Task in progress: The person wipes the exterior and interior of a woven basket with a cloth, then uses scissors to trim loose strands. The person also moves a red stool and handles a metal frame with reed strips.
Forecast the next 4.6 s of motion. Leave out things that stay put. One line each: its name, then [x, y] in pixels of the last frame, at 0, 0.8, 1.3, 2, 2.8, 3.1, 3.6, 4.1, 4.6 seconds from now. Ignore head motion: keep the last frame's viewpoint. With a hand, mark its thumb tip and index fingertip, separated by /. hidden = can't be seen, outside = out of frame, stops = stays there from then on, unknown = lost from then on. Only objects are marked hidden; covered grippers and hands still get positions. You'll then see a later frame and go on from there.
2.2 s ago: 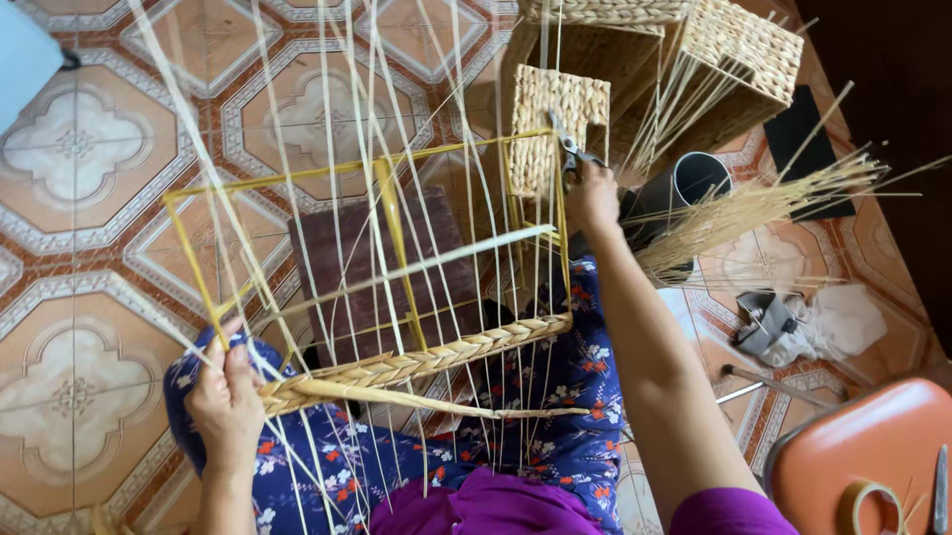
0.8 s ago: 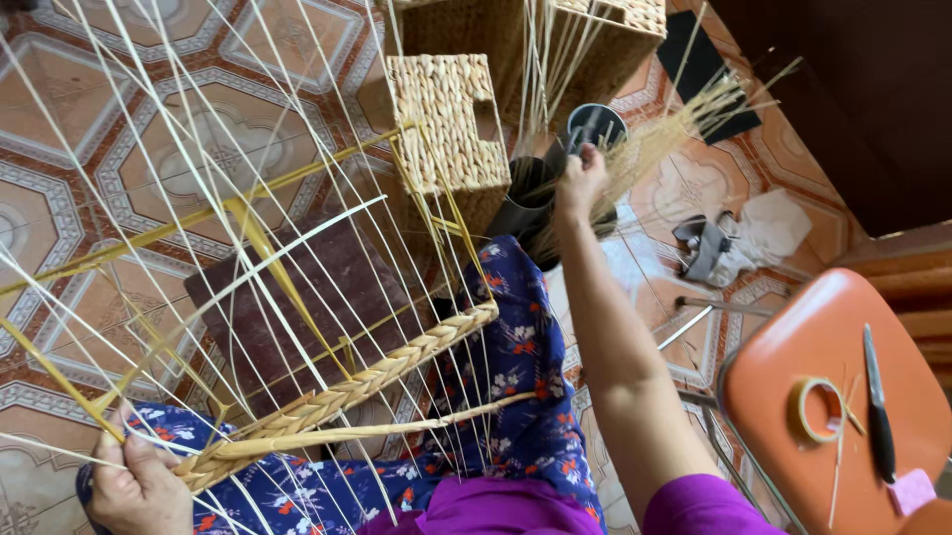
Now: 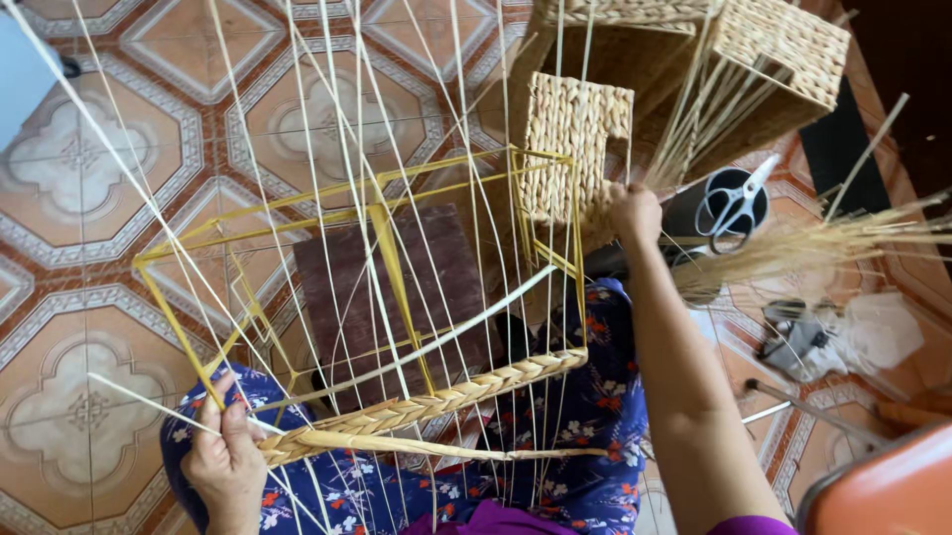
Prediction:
yellow metal frame with reed strips: [390, 282] [340, 297] [348, 297] [347, 290] [374, 304] [350, 294] [385, 300] [418, 294] [422, 304]
small rectangular woven basket: [574, 152] [434, 80] [325, 110] [320, 119] [320, 119] [323, 123] [354, 141] [375, 167] [375, 167]
dark maroon square stool: [394, 305] [394, 305] [394, 305] [391, 300] [411, 336] stops
left hand: [234, 406]/[227, 379] [173, 476]/[167, 442] [171, 481]/[162, 445] [165, 454]/[163, 423] [186, 449]/[182, 417] [178, 453]/[169, 422] [201, 437]/[194, 406] [248, 400]/[249, 371] [252, 402]/[255, 375]
right hand: [611, 189]/[622, 192] [478, 76]/[475, 70] [388, 121]/[384, 119] [459, 246]/[443, 246] [508, 233]/[494, 231] [432, 141]/[417, 146] [431, 186]/[427, 189] [575, 183]/[558, 178] [580, 325]/[576, 297]

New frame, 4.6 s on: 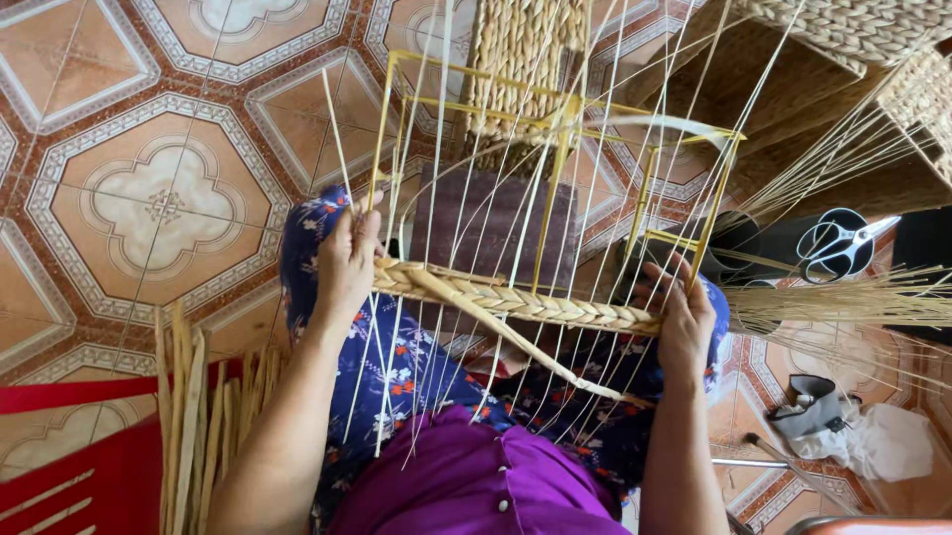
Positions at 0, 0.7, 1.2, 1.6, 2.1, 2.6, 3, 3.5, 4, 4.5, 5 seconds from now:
yellow metal frame with reed strips: [543, 201] [539, 201] [537, 199] [529, 198] [522, 201] [531, 196] [531, 194] [523, 190] [523, 190] [538, 201] [535, 195]
red plastic chair: [126, 468] [126, 468] [126, 468] [126, 468] [126, 468] [104, 439] [131, 409] stops
long dried reed strand: hidden hidden hidden hidden hidden hidden hidden [107, 294] [601, 342] [534, 331] [483, 323]
left hand: [375, 217]/[379, 199] [368, 228]/[344, 204] [374, 270]/[364, 234] [183, 308]/[176, 296] outside outside [147, 301]/[138, 318] [103, 301]/[102, 299] [460, 353]/[458, 334] [434, 250]/[426, 253] [415, 263]/[408, 254]
right hand: [672, 279]/[674, 256] [498, 284]/[500, 262] [489, 288]/[495, 283] [525, 304]/[519, 283] [547, 298]/[541, 289] [546, 298]/[541, 292] [545, 299]/[540, 291] [563, 291]/[559, 277] [667, 312]/[637, 308] [741, 358]/[745, 352] [450, 261]/[458, 257]

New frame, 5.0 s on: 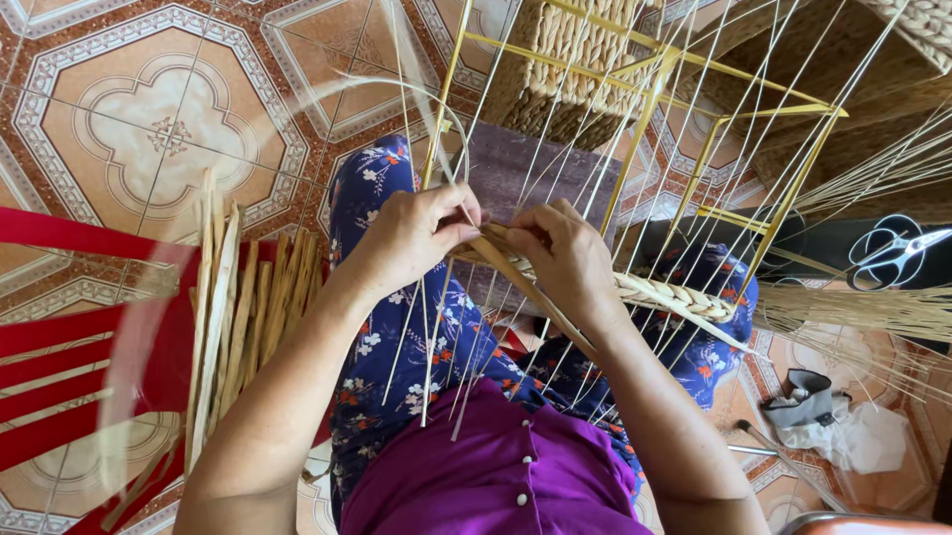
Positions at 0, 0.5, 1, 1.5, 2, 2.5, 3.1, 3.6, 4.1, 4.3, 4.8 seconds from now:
long dried reed strand: [543, 305] [545, 312] [519, 284] [639, 185] [661, 123] [587, 355] [691, 362] [752, 149] [735, 235] [765, 328] [695, 306]
left hand: [474, 233]/[468, 222] [469, 252]/[476, 218] [489, 220]/[478, 207] [501, 227]/[493, 231] [494, 218]/[494, 224] [514, 219]/[517, 227] [520, 219]/[521, 217] [526, 231]/[516, 228] [527, 230]/[529, 227] [528, 237]/[534, 238] [515, 197]/[517, 197]
right hand: [513, 234]/[520, 230] [488, 237]/[493, 230] [504, 276]/[526, 266] [557, 236]/[558, 226] [540, 216]/[526, 213] [575, 256]/[587, 260] [539, 271]/[540, 257] [558, 233]/[562, 244] [574, 224]/[555, 222] [560, 240]/[565, 217] [582, 258]/[589, 247]

